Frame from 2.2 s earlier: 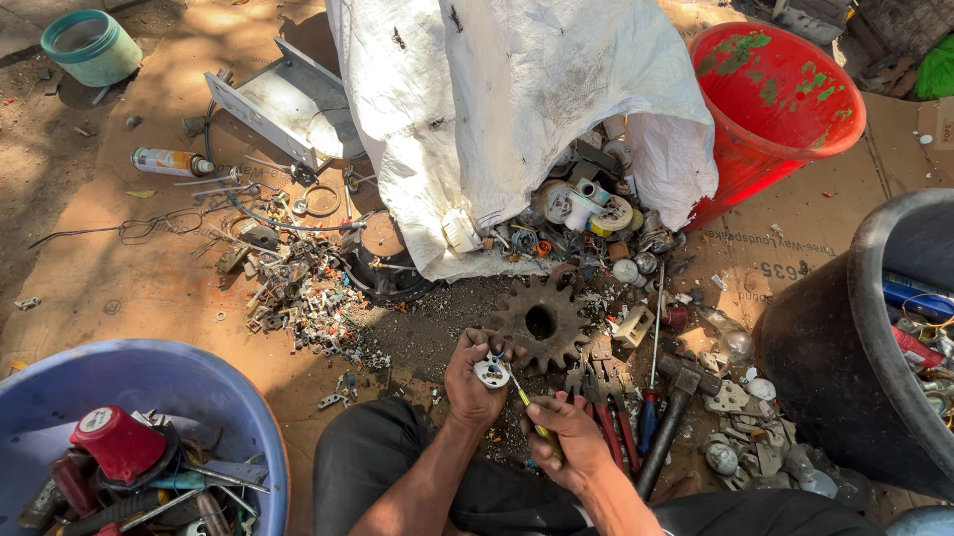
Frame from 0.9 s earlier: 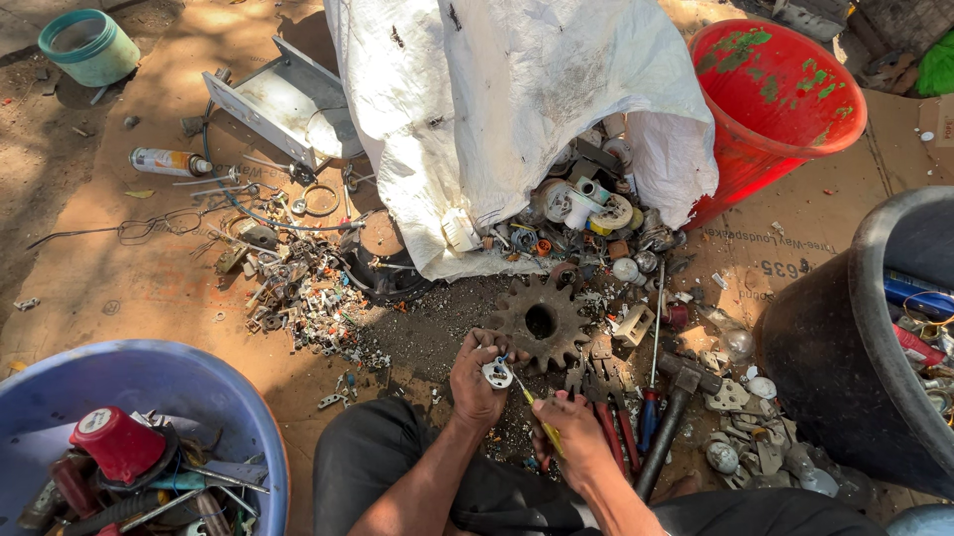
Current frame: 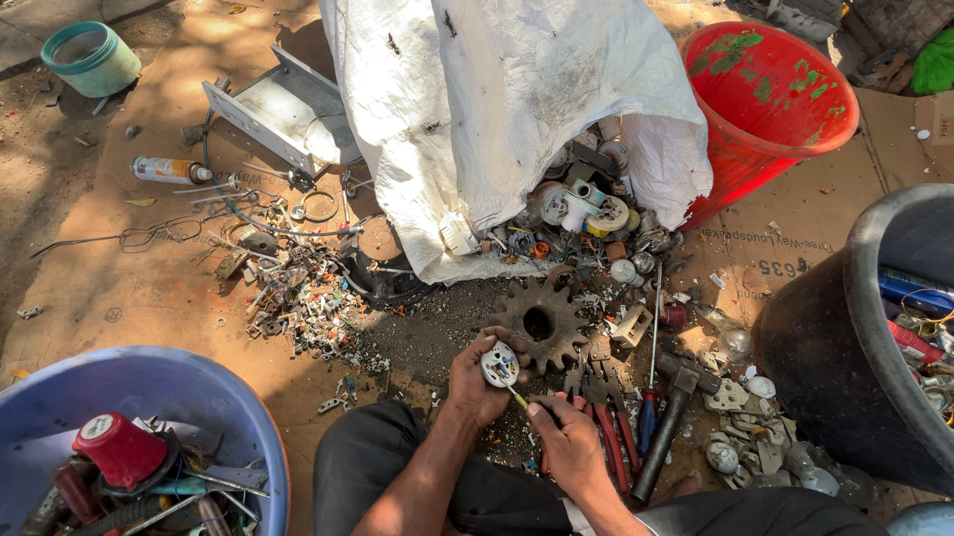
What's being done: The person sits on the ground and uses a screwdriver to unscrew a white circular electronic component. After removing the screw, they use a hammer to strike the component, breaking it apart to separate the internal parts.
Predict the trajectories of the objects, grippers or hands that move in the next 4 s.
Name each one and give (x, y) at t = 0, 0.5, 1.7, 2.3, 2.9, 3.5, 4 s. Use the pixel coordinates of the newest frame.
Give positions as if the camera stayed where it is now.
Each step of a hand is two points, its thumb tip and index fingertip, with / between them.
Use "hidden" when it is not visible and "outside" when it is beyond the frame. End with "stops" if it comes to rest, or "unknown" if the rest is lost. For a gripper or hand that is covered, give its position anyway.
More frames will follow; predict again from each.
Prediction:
left hand: (490, 335)/(502, 334) (480, 330)/(497, 339) (481, 339)/(491, 349) stops
right hand: (531, 409)/(529, 403) (529, 409)/(520, 404) (520, 415)/(520, 405) (532, 409)/(519, 412) (530, 407)/(520, 423) (534, 412)/(530, 408) (524, 416)/(530, 408)

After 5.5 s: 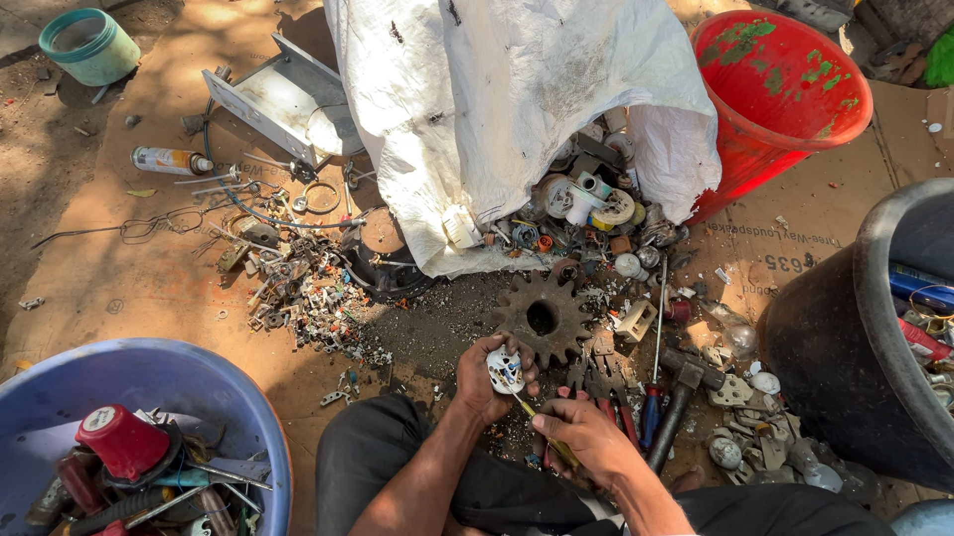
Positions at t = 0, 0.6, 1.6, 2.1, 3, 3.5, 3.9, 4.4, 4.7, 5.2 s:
right hand: (538, 418)/(540, 434) (536, 403)/(530, 425) (528, 415)/(546, 409) (527, 420)/(547, 413) (534, 415)/(544, 404) stops

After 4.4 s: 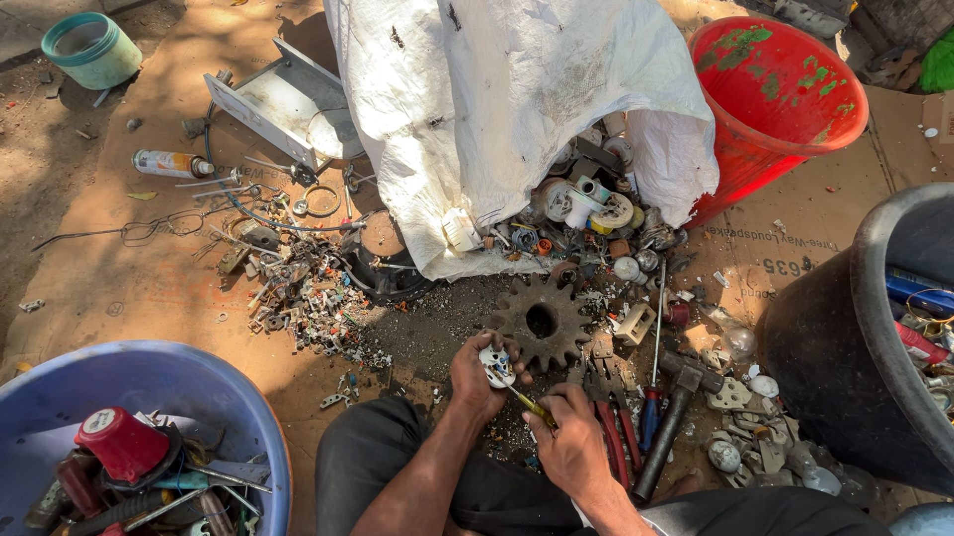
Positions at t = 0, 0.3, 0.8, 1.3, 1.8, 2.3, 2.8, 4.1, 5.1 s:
white circular electronic component: (496, 366) (495, 365) (498, 368) (498, 368) (499, 368) (498, 369) (498, 368) (499, 398) (501, 399)
yellow-handled screwdriver: (532, 406) (534, 406) (534, 409) (531, 408) (531, 406) (531, 405) (533, 407) (539, 439) (549, 425)
left hand: (486, 337)/(497, 347) (484, 335)/(495, 347) (488, 338)/(499, 348) (489, 337)/(499, 348) (489, 338)/(498, 348) (488, 337)/(498, 348) (488, 337)/(499, 347) (487, 364)/(499, 376) (486, 373)/(495, 374)
right hand: (528, 416)/(542, 402) (529, 416)/(543, 404) (528, 420)/(543, 404) (524, 418)/(544, 393) (534, 407)/(540, 396) (533, 408)/(538, 408) (525, 416)/(536, 409) (533, 448)/(533, 444) (545, 434)/(536, 426)

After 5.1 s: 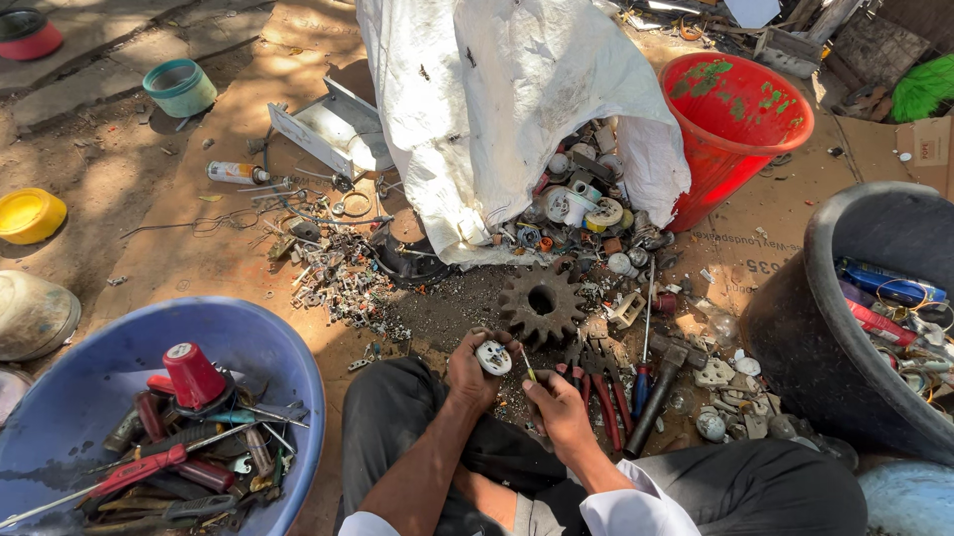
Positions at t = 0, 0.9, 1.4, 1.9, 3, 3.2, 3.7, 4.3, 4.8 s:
white circular electronic component: (493, 357) (516, 359) (523, 365) (522, 372) (519, 365) (523, 366) (522, 365) (505, 358) (503, 346)
yellow-handled screwdriver: (532, 375) (541, 363) (554, 356) (554, 355) (550, 353) (550, 350) (558, 349) (568, 354) (675, 339)
left hand: (481, 335)/(488, 335) (512, 348)/(515, 334) (514, 351)/(519, 340) (517, 352)/(522, 346) (519, 341)/(521, 341) (522, 349)/(524, 342) (527, 350)/(517, 343) (500, 331)/(503, 334) (502, 335)/(505, 322)
right hand: (528, 381)/(522, 378) (528, 363)/(535, 360) (544, 364)/(547, 368) (541, 359)/(541, 361) (540, 359)/(542, 361) (541, 354)/(544, 352) (544, 352)/(540, 359) (551, 359)/(546, 370) (655, 350)/(656, 339)

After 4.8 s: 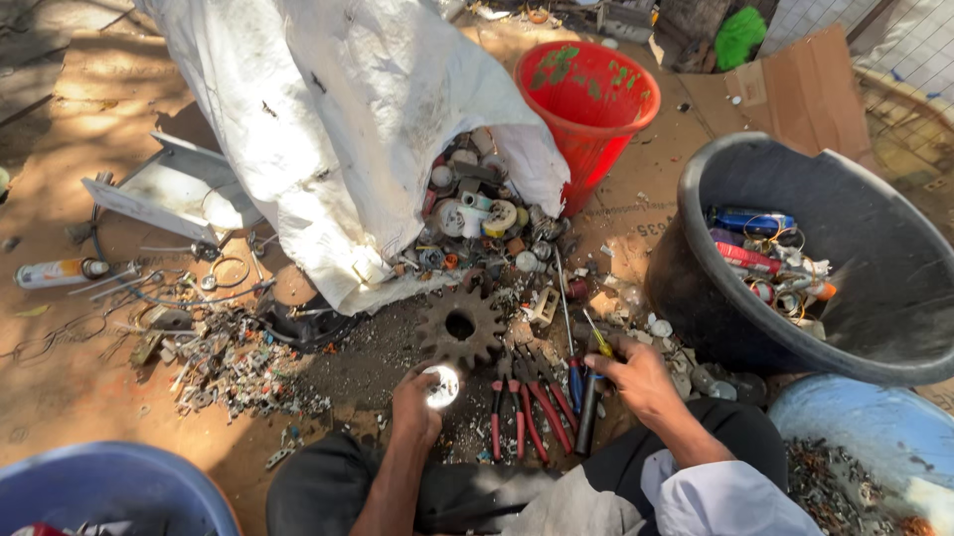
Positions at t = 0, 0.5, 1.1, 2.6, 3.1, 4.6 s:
yellow-handled screwdriver: (602, 342) (676, 103) (478, 413) (485, 428) (473, 411) (481, 420)
left hand: (436, 376)/(436, 360) (444, 368)/(444, 356) (430, 373)/(436, 370) (412, 378)/(430, 376) stops
right hand: (587, 359)/(585, 347) (656, 103)/(654, 112) (462, 417)/(467, 409) (483, 410)/(474, 428) (478, 411)/(485, 406) (478, 402)/(478, 424)

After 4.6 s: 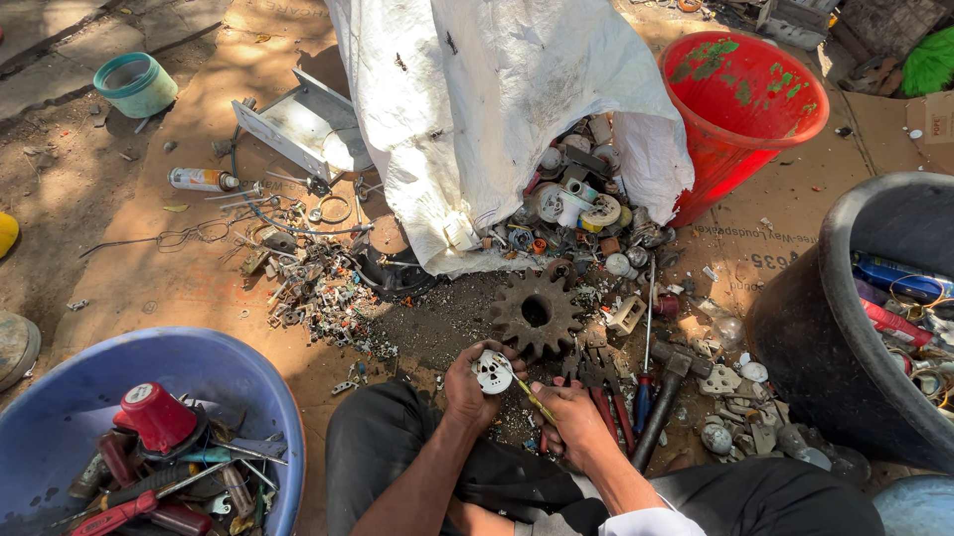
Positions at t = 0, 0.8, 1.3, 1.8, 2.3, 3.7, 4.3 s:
right hand: (538, 385)/(532, 406) (532, 389)/(532, 402) (532, 381)/(534, 398) (537, 387)/(546, 410) (538, 390)/(540, 393) stops

